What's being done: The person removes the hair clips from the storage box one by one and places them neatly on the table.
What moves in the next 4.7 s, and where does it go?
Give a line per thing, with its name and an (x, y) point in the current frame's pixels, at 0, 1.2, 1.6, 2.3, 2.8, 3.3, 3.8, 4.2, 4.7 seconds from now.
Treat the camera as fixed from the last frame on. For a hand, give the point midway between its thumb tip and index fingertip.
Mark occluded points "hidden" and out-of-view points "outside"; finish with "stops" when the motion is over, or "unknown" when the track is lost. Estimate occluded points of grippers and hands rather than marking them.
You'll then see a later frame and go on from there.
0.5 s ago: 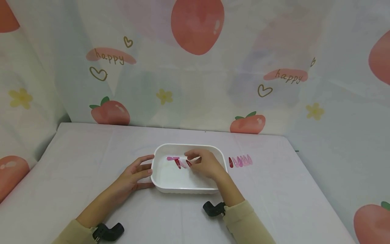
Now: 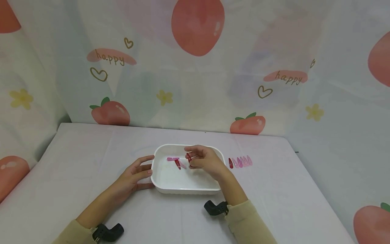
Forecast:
red snap hair clip: (190, 158) (199, 150) (210, 146) (221, 147) (231, 148) (237, 149) (244, 150) (250, 151) (256, 155)
right hand: (194, 155) (205, 146) (215, 142) (227, 142) (235, 144) (242, 145) (249, 144) (254, 145) (261, 149)

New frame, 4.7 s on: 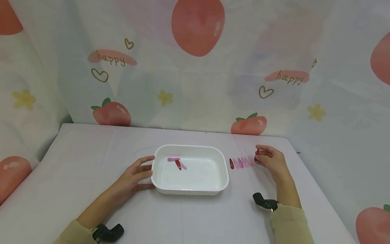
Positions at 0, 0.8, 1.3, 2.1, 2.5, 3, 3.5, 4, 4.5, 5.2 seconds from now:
red snap hair clip: (257, 155) (255, 160) stops
right hand: (262, 150) (263, 156) (264, 157) (233, 145) (207, 151) (191, 156) (191, 167) (190, 173) (189, 162) (190, 157)

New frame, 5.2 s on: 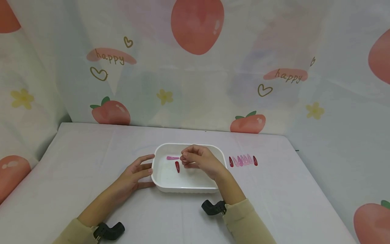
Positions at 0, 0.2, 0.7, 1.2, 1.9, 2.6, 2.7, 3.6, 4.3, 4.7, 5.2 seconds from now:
light pink snap hair clip: (182, 159) (183, 159) (184, 157) (188, 154) (206, 144) (234, 141) (237, 142) (258, 153) (260, 158) (259, 159) hidden
right hand: (190, 155) (190, 156) (191, 153) (193, 151) (212, 140) (239, 137) (244, 139) (264, 146) (266, 154) (267, 155) (261, 146)

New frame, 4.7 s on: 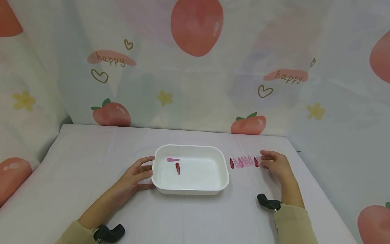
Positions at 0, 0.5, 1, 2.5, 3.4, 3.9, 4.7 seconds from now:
red snap hair clip: (178, 168) (178, 168) (178, 168) (178, 168) (186, 169) (187, 169) (185, 166)
right hand: (267, 156) (262, 148) (241, 145) (187, 152) (189, 170) (194, 163) (192, 166)

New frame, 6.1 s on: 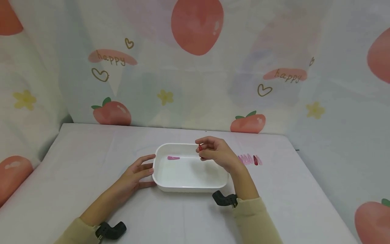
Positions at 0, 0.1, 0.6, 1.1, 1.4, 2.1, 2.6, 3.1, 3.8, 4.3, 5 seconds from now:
red snap hair clip: (200, 151) (203, 151) (224, 151) (238, 151) (244, 151) (254, 152) (259, 155) (263, 158) stops
right hand: (205, 148) (207, 148) (228, 148) (242, 147) (249, 145) (258, 146) (264, 149) (268, 153) (270, 154) (270, 152) (241, 145)

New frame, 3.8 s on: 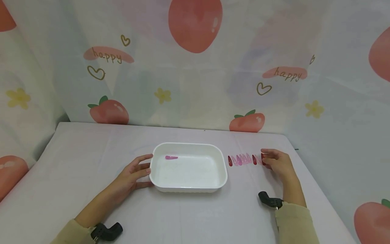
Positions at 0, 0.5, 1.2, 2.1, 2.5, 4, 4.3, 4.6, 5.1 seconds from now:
bright pink snap hair clip: (171, 157) (171, 157) (171, 157) (171, 157) (171, 157) (171, 172) (170, 174) (171, 169) (168, 163)
right hand: (269, 154) (269, 151) (240, 144) (192, 155) (177, 149) (175, 167) (178, 175) (182, 171) (175, 161)

